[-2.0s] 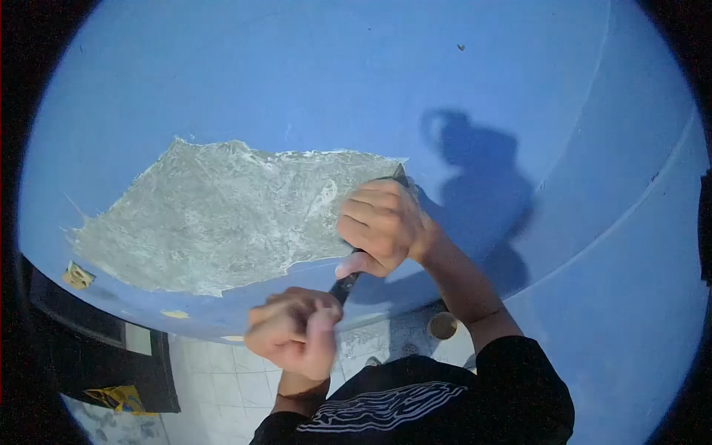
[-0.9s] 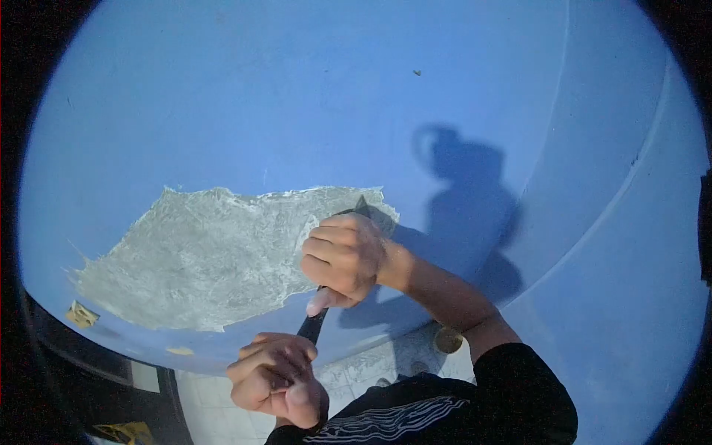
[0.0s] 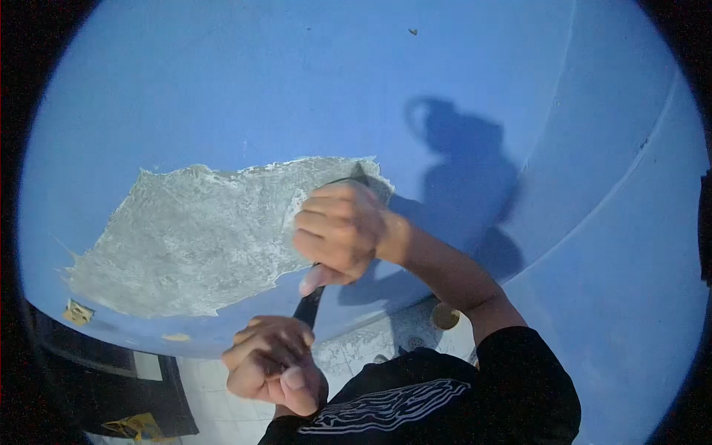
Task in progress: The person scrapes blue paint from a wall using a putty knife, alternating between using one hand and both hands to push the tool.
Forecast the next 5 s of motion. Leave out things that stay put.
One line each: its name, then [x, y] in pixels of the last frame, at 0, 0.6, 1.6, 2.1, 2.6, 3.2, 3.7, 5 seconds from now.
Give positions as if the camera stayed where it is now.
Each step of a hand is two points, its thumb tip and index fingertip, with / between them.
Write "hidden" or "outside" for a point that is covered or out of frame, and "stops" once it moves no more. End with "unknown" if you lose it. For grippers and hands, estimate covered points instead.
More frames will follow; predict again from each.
metal putty knife with black handle: [318, 278] [319, 274] [326, 267] [333, 267] [340, 267] [353, 269] [348, 278] [348, 271]
left hand: [280, 334]/[279, 367] [285, 331]/[273, 361] [287, 323]/[273, 356] [298, 348]/[288, 358] [311, 339]/[294, 364] [334, 319]/[315, 350] [340, 339]/[310, 368] [321, 316]/[302, 350]
right hand: [306, 290]/[337, 238] [308, 290]/[337, 238] [313, 285]/[340, 233] [318, 281]/[348, 233] [320, 280]/[349, 236] [335, 283]/[359, 241] [335, 288]/[357, 248] [328, 267]/[357, 237]

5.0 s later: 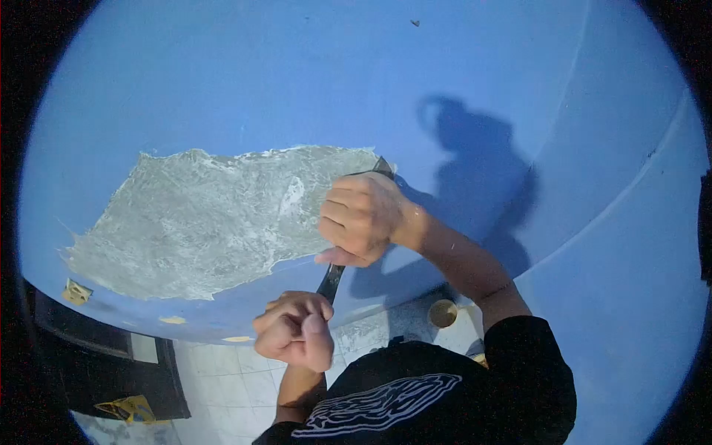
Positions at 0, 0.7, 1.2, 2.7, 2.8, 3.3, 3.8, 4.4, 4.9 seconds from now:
metal putty knife with black handle: [339, 263] [328, 271] [333, 266] [332, 265] [344, 255] [336, 260] [343, 251] [346, 263] [359, 310]
left hand: [308, 306]/[289, 339] [274, 332]/[281, 348] [285, 308]/[276, 338] [272, 282]/[270, 325] [280, 272]/[273, 318] [257, 296]/[260, 339] [276, 275]/[270, 316] [303, 310]/[287, 346] [348, 332]/[351, 335]
right hand: [320, 258]/[352, 229] [310, 262]/[342, 236] [314, 253]/[349, 234] [316, 240]/[353, 234] [326, 228]/[363, 224] [316, 238]/[349, 231] [323, 226]/[362, 220] [330, 233]/[362, 222] [376, 319]/[383, 306]

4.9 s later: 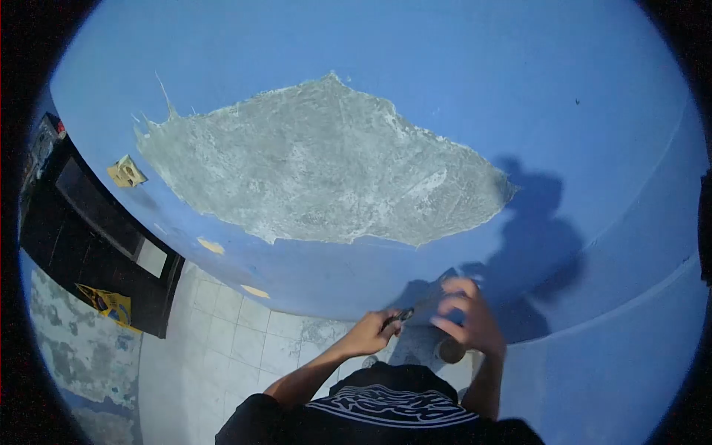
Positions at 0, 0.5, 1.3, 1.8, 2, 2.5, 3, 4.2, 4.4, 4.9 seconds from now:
metal putty knife with black handle: [416, 308] [440, 263] [471, 254] [480, 247] [485, 252] [409, 313] [463, 281] [487, 249] [480, 259] [470, 267]
left hand: [397, 324]/[397, 328] [427, 273]/[444, 270] [469, 266]/[471, 268] [472, 259]/[472, 273] [481, 259]/[481, 278] [410, 322]/[411, 328] [472, 265]/[481, 274] [506, 208]/[503, 239] [508, 209]/[505, 239] [501, 209]/[502, 233]
right hand: [438, 318]/[449, 309] [462, 327]/[464, 324] [440, 266]/[462, 245] [448, 257]/[474, 237] [459, 250]/[481, 231] [447, 337]/[454, 332] [489, 311]/[467, 296] [488, 267]/[465, 289] [479, 274]/[457, 294] [478, 277]/[454, 295]

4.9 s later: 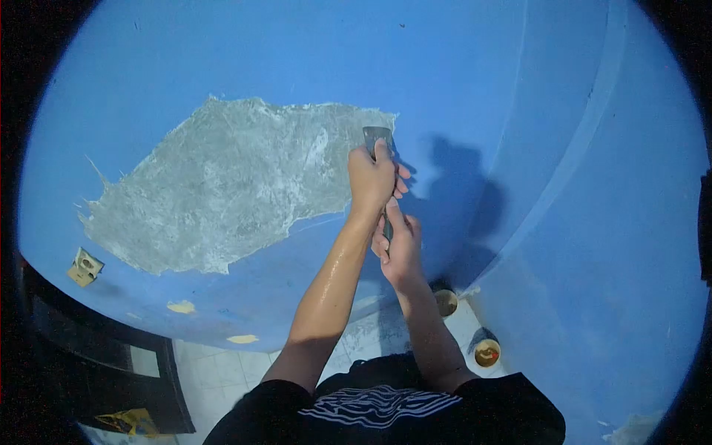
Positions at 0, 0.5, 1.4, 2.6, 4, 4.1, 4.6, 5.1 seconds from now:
metal putty knife with black handle: [383, 194] [384, 190] [385, 178] [382, 188] [381, 172] [379, 173] [375, 181] [392, 153]
left hand: [383, 136]/[395, 155] [386, 134]/[397, 151] [388, 122]/[398, 142] [381, 131]/[394, 153] [387, 113]/[394, 138] [390, 114]/[396, 137] [376, 132]/[390, 164] [392, 103]/[408, 127]
right hand: [393, 198]/[383, 223] [394, 195]/[384, 219] [394, 188]/[383, 212] [396, 189]/[382, 216] [384, 184]/[376, 212] [388, 181]/[377, 209] [389, 195]/[376, 221] [403, 166]/[393, 195]

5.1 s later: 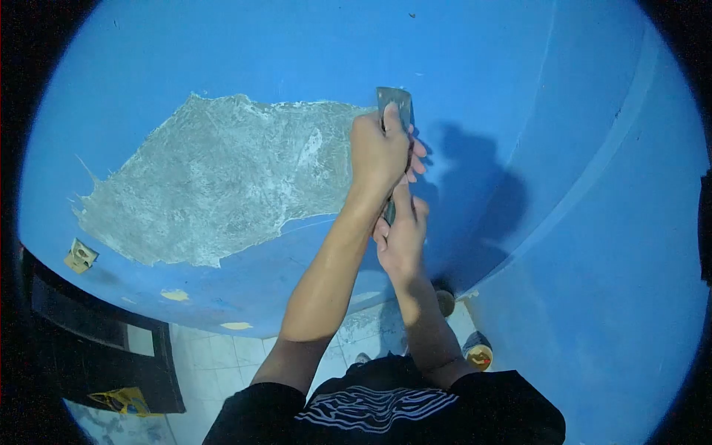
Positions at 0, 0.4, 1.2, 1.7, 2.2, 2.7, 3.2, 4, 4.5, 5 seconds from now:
metal putty knife with black handle: [390, 161] [384, 192] [382, 186] [384, 183] [383, 183] [362, 192] [369, 177] [366, 179] [376, 170] [376, 176]
left hand: [395, 104]/[411, 133] [381, 136]/[400, 159] [381, 127]/[397, 154] [389, 122]/[402, 148] [390, 120]/[403, 150] [360, 144]/[375, 165] [366, 125]/[382, 165] [369, 121]/[382, 161] [380, 114]/[394, 152] [379, 122]/[393, 152]
right hand: [403, 176]/[389, 208] [389, 205]/[379, 234] [390, 202]/[379, 234] [392, 195]/[380, 225] [395, 193]/[382, 230] [373, 208]/[357, 229] [376, 197]/[359, 231] [377, 192]/[361, 226] [386, 187]/[371, 222] [383, 191]/[370, 223]

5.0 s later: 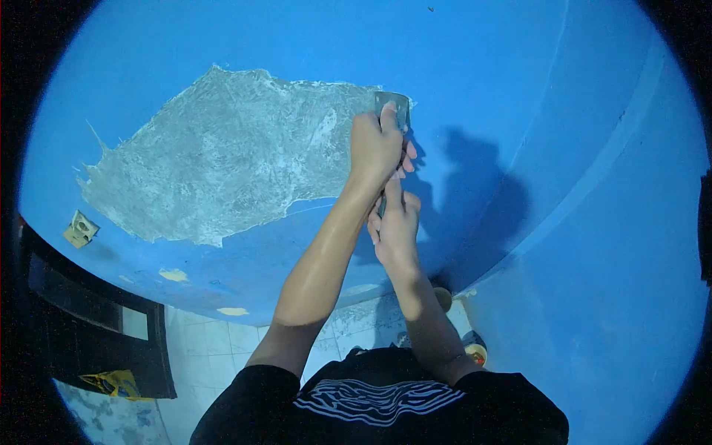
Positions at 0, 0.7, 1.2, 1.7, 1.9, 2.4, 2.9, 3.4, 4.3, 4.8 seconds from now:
metal putty knife with black handle: [387, 158] [385, 156] [382, 158] [389, 153] [388, 159] [392, 158] [391, 165] [407, 218] [357, 159] [364, 173]
left hand: [393, 107]/[405, 136] [394, 103]/[405, 135] [399, 101]/[404, 133] [401, 106]/[407, 139] [397, 107]/[406, 138] [399, 109]/[408, 131] [398, 115]/[409, 137] [381, 263]/[384, 261] [328, 368]/[323, 367] [305, 383]/[300, 380]
right hand: [393, 173]/[379, 204] [390, 177]/[374, 209] [387, 174]/[372, 200] [397, 170]/[382, 199] [393, 175]/[380, 207] [398, 171]/[385, 205] [404, 171]/[388, 203] [420, 228]/[401, 243] [358, 172]/[347, 205] [368, 180]/[356, 209]

